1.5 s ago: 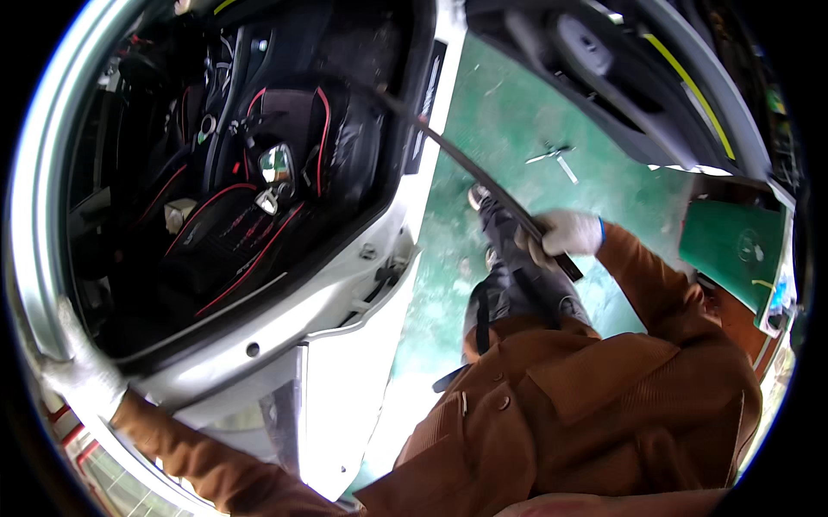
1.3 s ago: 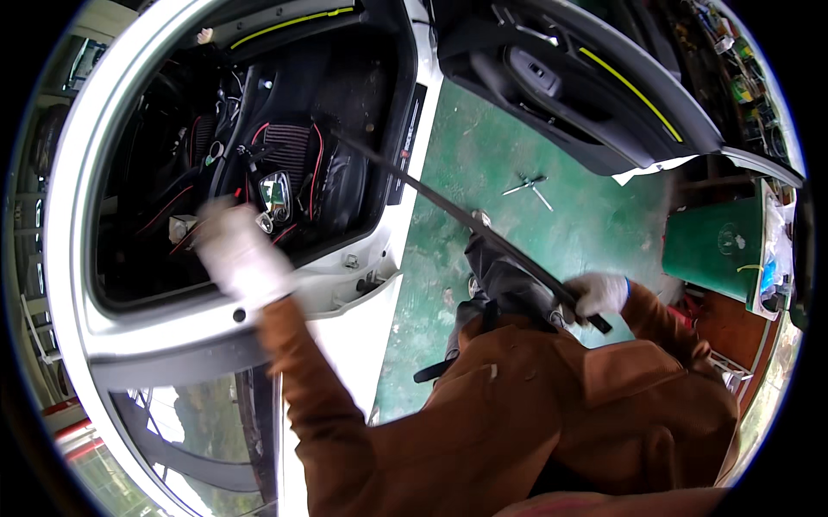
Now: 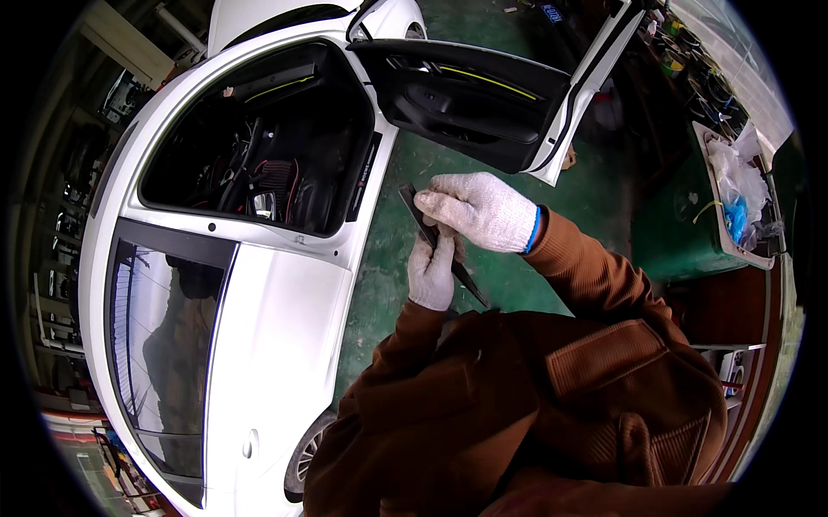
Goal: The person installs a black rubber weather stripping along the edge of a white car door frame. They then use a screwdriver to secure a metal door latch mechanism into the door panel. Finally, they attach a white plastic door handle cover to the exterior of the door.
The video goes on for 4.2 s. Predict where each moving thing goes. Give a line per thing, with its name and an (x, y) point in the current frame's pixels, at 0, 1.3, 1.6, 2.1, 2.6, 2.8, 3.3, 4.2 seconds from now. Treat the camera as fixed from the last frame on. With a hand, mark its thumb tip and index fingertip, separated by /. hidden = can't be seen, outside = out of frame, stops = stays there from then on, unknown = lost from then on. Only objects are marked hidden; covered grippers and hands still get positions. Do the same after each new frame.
black rubber weather strip: (442, 246) (492, 221) (528, 232) (573, 208) (630, 161) (659, 180) (658, 136) (589, 97)
white car door: (479, 101) (479, 101) (479, 101) (479, 101) (479, 101) (479, 101) (460, 90) (413, 162)
left hand: (444, 231)/(453, 233) (498, 231)/(503, 217) (528, 211)/(530, 220) (600, 190)/(604, 208) (649, 156)/(645, 154) (604, 138)/(594, 125) (531, 48)/(565, 58) (405, 161)/(457, 151)
right hand: (421, 198)/(429, 217) (505, 208)/(506, 201) (568, 211)/(570, 204) (592, 246)/(589, 240) (630, 200)/(632, 192) (647, 191)/(651, 187) (646, 145)/(644, 140) (590, 110)/(593, 109)

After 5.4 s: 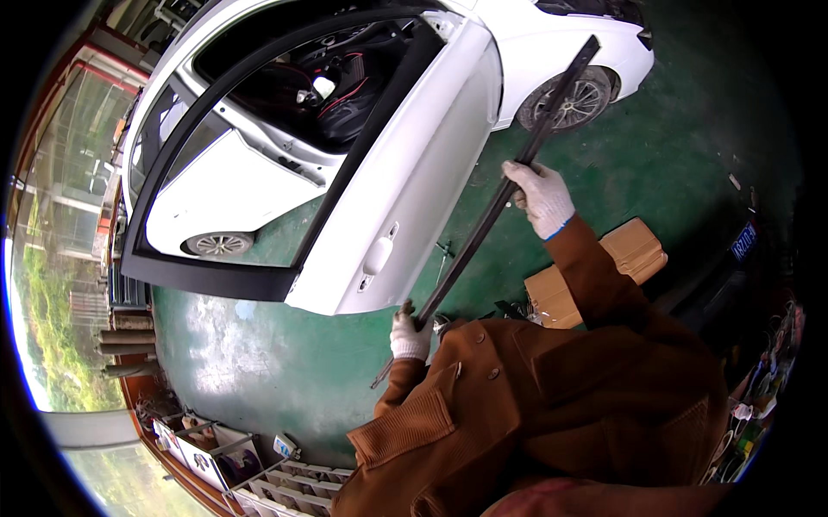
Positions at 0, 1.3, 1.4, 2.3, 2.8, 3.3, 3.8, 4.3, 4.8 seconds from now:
black rubber weather strip: (498, 203) (401, 117) (402, 112) (416, 117) (418, 111) (415, 116) (419, 116) (431, 109) (404, 145)
left hand: (432, 319)/(410, 300) (349, 209)/(341, 208) (352, 203)/(343, 204) (367, 196)/(352, 197) (358, 190)/(346, 193) (349, 202)/(341, 200) (357, 207)/(349, 202) (359, 203)/(351, 197) (367, 182)/(336, 187)
right hand: (508, 162)/(505, 170) (412, 91)/(407, 87) (405, 84)/(401, 81) (412, 86)/(409, 85) (413, 78)/(413, 78) (413, 81)/(415, 83) (422, 81)/(415, 74) (427, 75)/(420, 67) (432, 69)/(425, 64)

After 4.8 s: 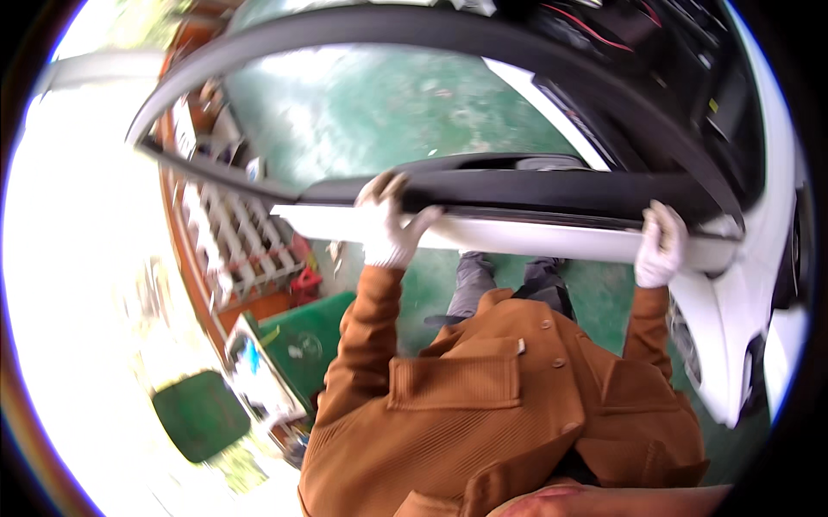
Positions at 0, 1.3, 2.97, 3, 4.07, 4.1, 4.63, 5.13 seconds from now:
black rubber weather strip: (517, 216) (515, 155) (528, 137) stops
white car door: (505, 207) (483, 198) (555, 177) (553, 178) (503, 184) (503, 184) (503, 184) (521, 200)
left hand: (434, 210)/(404, 180) (327, 152)/(310, 121) (606, 184)/(599, 136) (608, 185)/(600, 137) (379, 213)/(367, 185) (384, 231)/(374, 203) (324, 272)/(326, 267) (297, 247)/(301, 243)
right hand: (650, 214)/(656, 204) (461, 106)/(461, 93) (649, 196)/(646, 187) (652, 202)/(650, 192) (492, 169)/(480, 155) (464, 167)/(450, 152) (333, 142)/(326, 137) (344, 138)/(344, 125)

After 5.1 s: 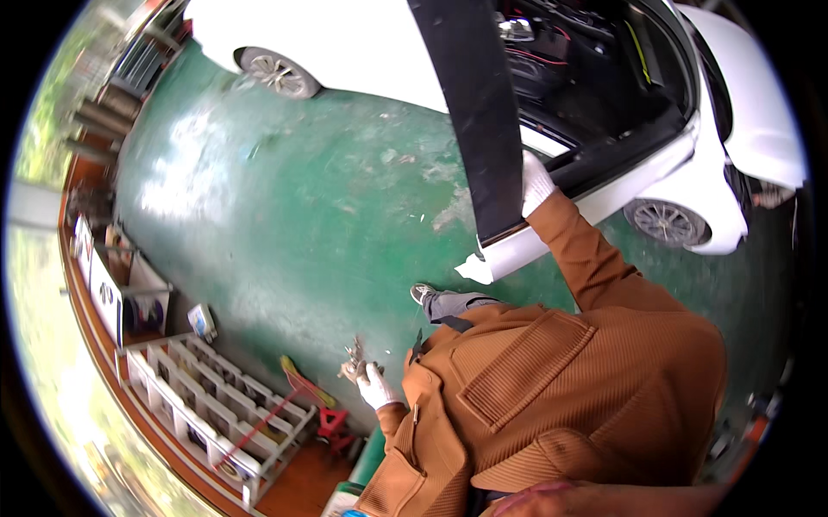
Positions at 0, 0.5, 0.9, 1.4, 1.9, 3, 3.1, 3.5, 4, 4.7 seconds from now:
white car door: (576, 187) (587, 200) (617, 303) (601, 277) (594, 322) (587, 283) stops
green-handled screwdriver: hidden hidden (494, 255) (494, 255) (494, 255) (494, 255) (494, 255) (494, 255) (483, 232) (526, 136)
left hand: (368, 365)/(364, 361) (335, 245)/(337, 240) (348, 241)/(352, 240) (409, 201)/(418, 198) (355, 200)/(357, 205) (439, 181)/(437, 187) (433, 179)/(431, 186) (429, 190)/(426, 198) (434, 188)/(433, 196) (526, 107)/(525, 113)
right hand: (487, 154)/(477, 143) (528, 199)/(519, 194) (647, 416)/(651, 401) (664, 361)/(667, 331) (571, 417)/(569, 411) (436, 178)/(451, 179) (438, 185)/(444, 191) (491, 259)/(495, 266) (479, 236)/(483, 236) (511, 154)/(519, 158)

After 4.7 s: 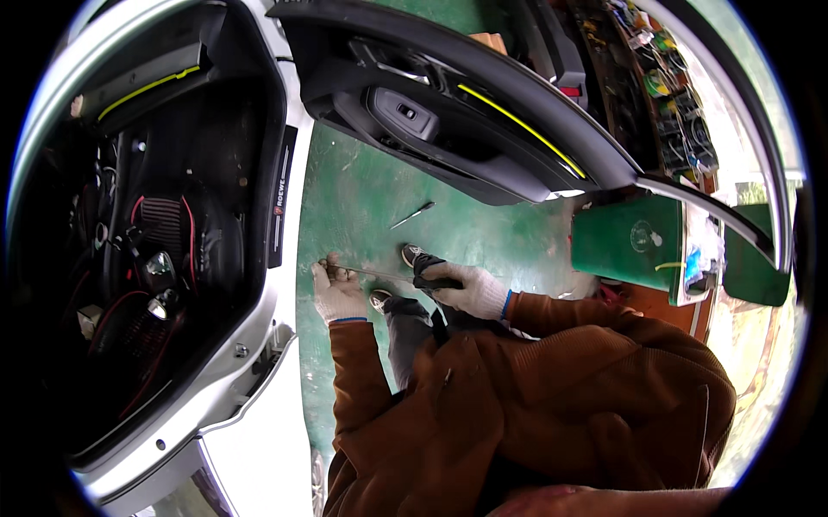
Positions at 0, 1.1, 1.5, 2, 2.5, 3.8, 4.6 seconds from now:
white car door: (472, 123) (472, 123) (472, 123) (472, 123) (472, 123) (442, 92) (440, 94)
green-handled screwdriver: (404, 279) (299, 214) (272, 140) (245, 95) (251, 82) (241, 55) (257, 41)
left hand: (312, 265)/(323, 264) (200, 233)/(210, 223) (188, 145)/(202, 138) (206, 67)/(218, 62) (239, 70)/(249, 63) (240, 62)/(250, 65) (280, 52)/(282, 61)
right hand: (440, 294)/(429, 277) (359, 216)/(341, 200) (325, 159)/(314, 142) (286, 140)/(290, 136) (260, 134)/(262, 131) outside/(282, 0) outside/(285, 5)

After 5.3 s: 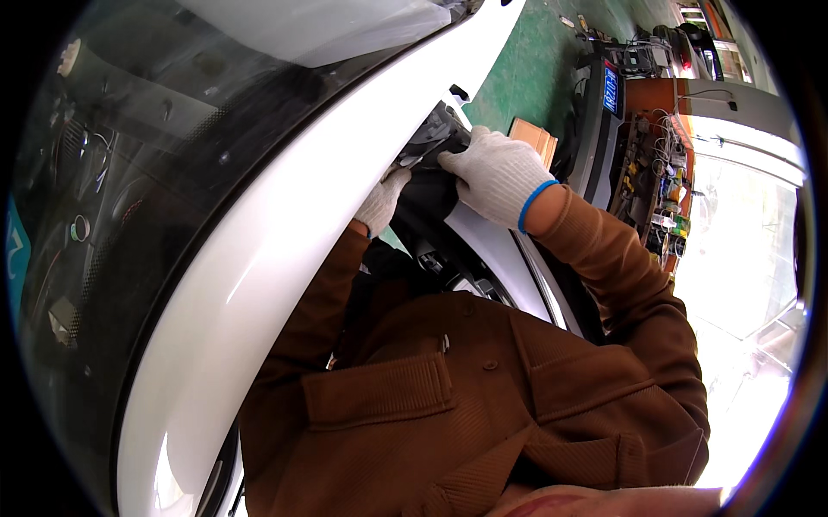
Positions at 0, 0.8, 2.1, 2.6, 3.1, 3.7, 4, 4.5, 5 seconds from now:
white car door: (492, 252) (489, 241) (523, 284) (523, 284) (523, 284) (523, 284) (523, 284) (523, 284) (477, 248)
green-handled screwdriver: (411, 165) (411, 156) (407, 132) (402, 137) (358, 175) (373, 182) (384, 180) stops
left hand: (405, 172)/(397, 171) (412, 166)/(402, 159) (405, 140)/(391, 139) (397, 150)/(385, 130) (285, 200)/(323, 227) (306, 209)/(335, 229) (327, 217)/(333, 212) (347, 225)/(342, 214) (323, 195)/(366, 209)
right hand: (468, 172)/(454, 159) (464, 176)/(459, 166) (336, 250)/(345, 236) (319, 182)/(313, 184) (336, 204)/(327, 179) (342, 195)/(336, 197) (344, 190)/(345, 204) (358, 220)/(378, 231) (461, 114)/(461, 113)

